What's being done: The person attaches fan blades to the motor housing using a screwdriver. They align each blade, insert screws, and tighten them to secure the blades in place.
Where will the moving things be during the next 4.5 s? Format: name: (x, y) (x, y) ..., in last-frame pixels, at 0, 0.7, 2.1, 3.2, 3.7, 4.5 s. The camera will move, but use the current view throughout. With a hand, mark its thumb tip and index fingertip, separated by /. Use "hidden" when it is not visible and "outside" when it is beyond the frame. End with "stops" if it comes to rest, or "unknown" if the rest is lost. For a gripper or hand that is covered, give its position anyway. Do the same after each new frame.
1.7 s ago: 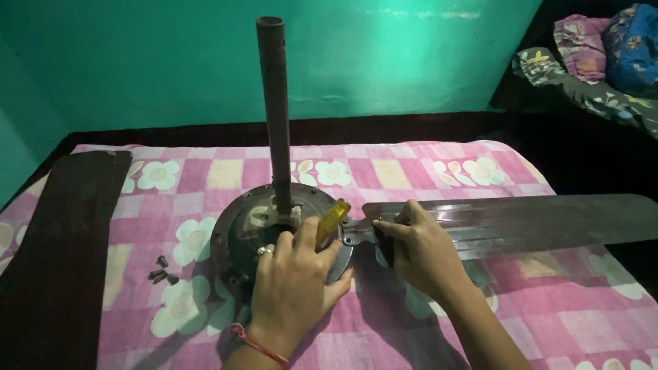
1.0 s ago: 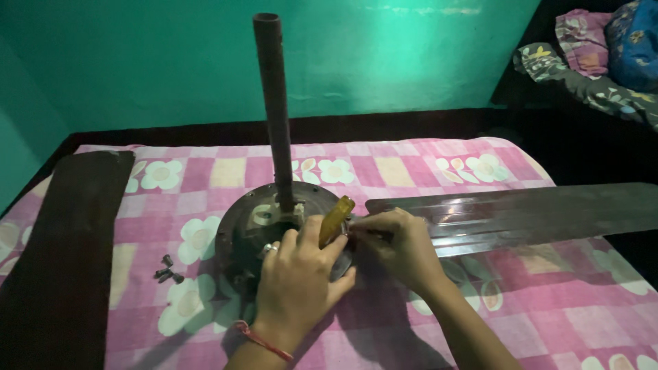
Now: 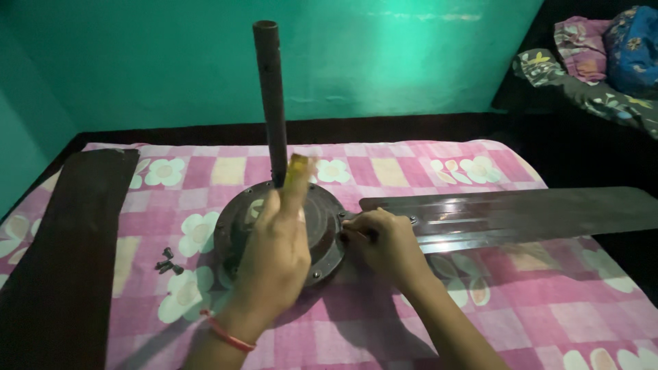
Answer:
yellow-handled screwdriver: (295, 185) (342, 150) (366, 127) (348, 131) (364, 140) (366, 120)
left hand: (304, 211)/(310, 156) (362, 149)/(336, 116) (366, 145)/(361, 68) (360, 135)/(354, 71) (375, 146)/(378, 83) (368, 134)/(365, 73)

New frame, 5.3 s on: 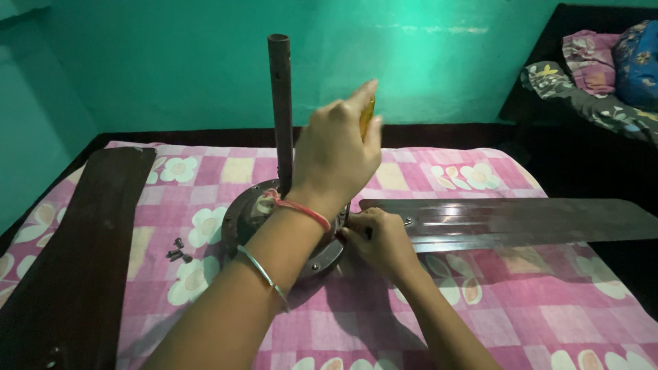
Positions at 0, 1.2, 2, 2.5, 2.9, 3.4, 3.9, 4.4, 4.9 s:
yellow-handled screwdriver: (364, 132) (356, 132) (370, 129) (374, 123) (377, 119) (356, 133) (361, 134) (359, 132) (366, 131)
dark brown fan blade: (506, 223) (507, 223) (509, 222) (508, 222) (513, 223) (519, 225) stops
left hand: (378, 121)/(372, 81) (376, 122)/(374, 91) (387, 123)/(385, 92) (392, 120)/(394, 81) (386, 121)/(389, 74) (376, 116)/(373, 81) (381, 132)/(376, 103) (375, 128)/(375, 87) (385, 122)/(384, 79)

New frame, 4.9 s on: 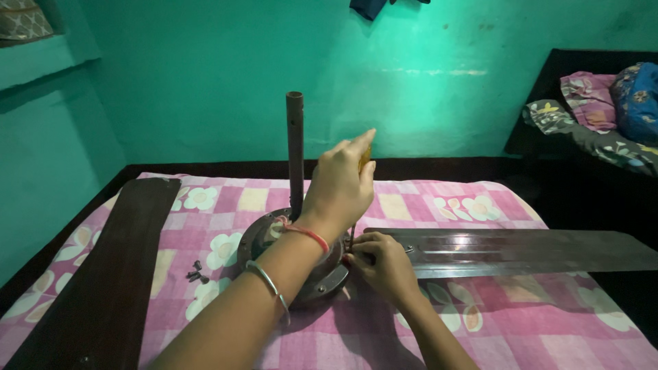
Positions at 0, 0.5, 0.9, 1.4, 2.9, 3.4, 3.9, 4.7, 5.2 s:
yellow-handled screwdriver: (362, 168) (357, 171) (361, 170) (362, 180) (362, 176) (369, 178) (373, 172) (369, 175) (372, 178)
left hand: (377, 160)/(376, 125) (372, 165)/(369, 128) (375, 168)/(373, 127) (375, 176)/(371, 136) (375, 173)/(368, 128) (382, 179)/(377, 139) (384, 173)/(387, 133) (380, 173)/(382, 130) (385, 178)/(378, 140)

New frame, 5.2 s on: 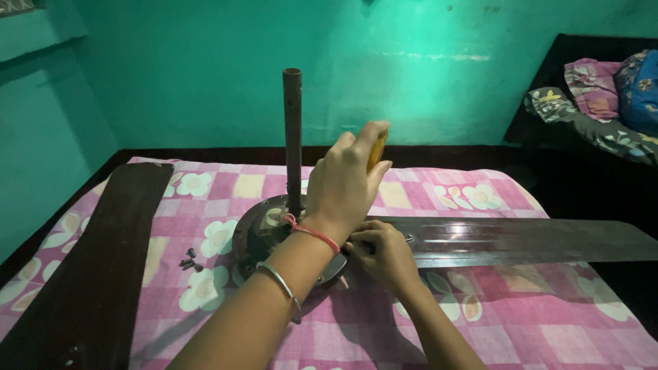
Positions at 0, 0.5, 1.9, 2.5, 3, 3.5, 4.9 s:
yellow-handled screwdriver: (372, 164) hidden hidden hidden hidden (342, 172) (311, 331)
dark brown fan blade: (508, 242) (507, 241) (504, 243) (507, 234) (499, 237) (509, 236) (482, 221)
left hand: (386, 164)/(380, 124) (385, 162)/(385, 125) (373, 161)/(371, 115) (370, 162)/(380, 114) (374, 165)/(378, 116) (358, 172)/(331, 121) (266, 302)/(266, 277)
right hand: (347, 246)/(351, 237) (350, 244)/(354, 238) (346, 246)/(349, 238) (374, 255)/(358, 236) (374, 257)/(357, 236) (372, 256)/(359, 235) (344, 277)/(336, 261)

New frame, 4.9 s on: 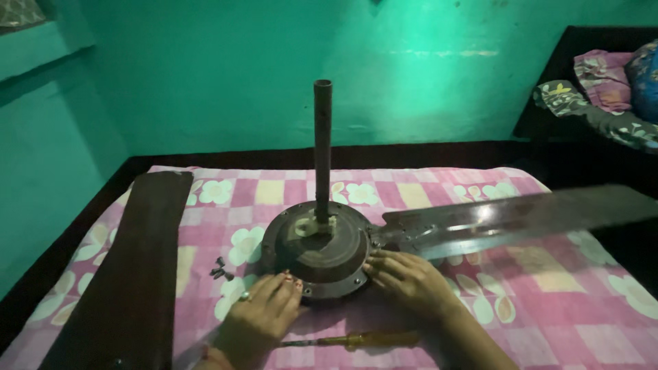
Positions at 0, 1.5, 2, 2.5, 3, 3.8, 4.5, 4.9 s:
dark brown fan blade: (514, 221) (395, 162) (347, 145) (289, 151) (283, 149) (263, 151) (248, 152) (248, 152)
dark brown fan blade: (144, 269) (144, 269) (144, 269) (144, 269) (144, 269) (144, 269) (144, 269) (128, 277)
left hand: (298, 309)/(297, 284) (283, 304)/(292, 287) (277, 299)/(284, 281) (301, 310)/(305, 299) (282, 307)/(285, 293) (282, 296)/(285, 285) (262, 302)/(273, 274) (135, 283)/(115, 279)
right hand: (374, 281)/(366, 265) (361, 299)/(354, 284) (364, 299)/(361, 283) (373, 282)/(371, 270) (371, 291)/(366, 280) (378, 298)/(366, 280) (385, 289)/(372, 268) (281, 296)/(274, 287)

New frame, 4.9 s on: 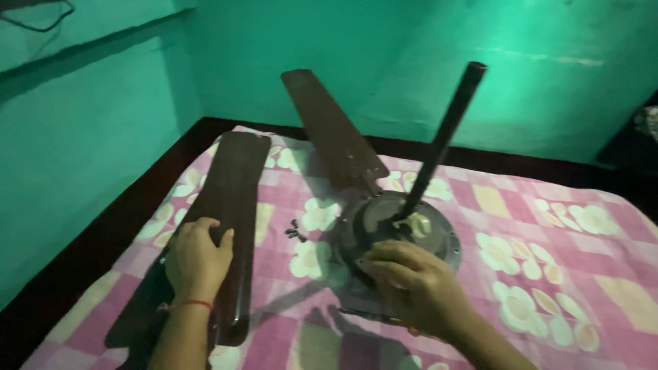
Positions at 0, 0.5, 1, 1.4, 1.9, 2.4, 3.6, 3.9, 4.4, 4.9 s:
dark brown fan blade: (228, 226) (215, 233) (217, 233) (208, 230) (219, 214) (323, 162) outside (656, 290) (621, 270) (612, 264)
left hand: (231, 232)/(215, 226) (197, 238)/(176, 244) (190, 232)/(184, 254) (185, 234)/(182, 235) (194, 213)/(191, 205) (255, 203)/(247, 192) (526, 309)/(546, 275) (513, 301)/(525, 272) (504, 290)/(508, 260) (503, 295)/(512, 262)
right hand: (374, 277)/(370, 267) (238, 252)/(242, 229) (251, 259)/(251, 238) (261, 276)/(239, 244) (258, 290)/(228, 266) (323, 313)/(288, 295) (606, 328)/(610, 232) (613, 321)/(575, 237) (592, 308)/(543, 233) (564, 307)/(528, 235)

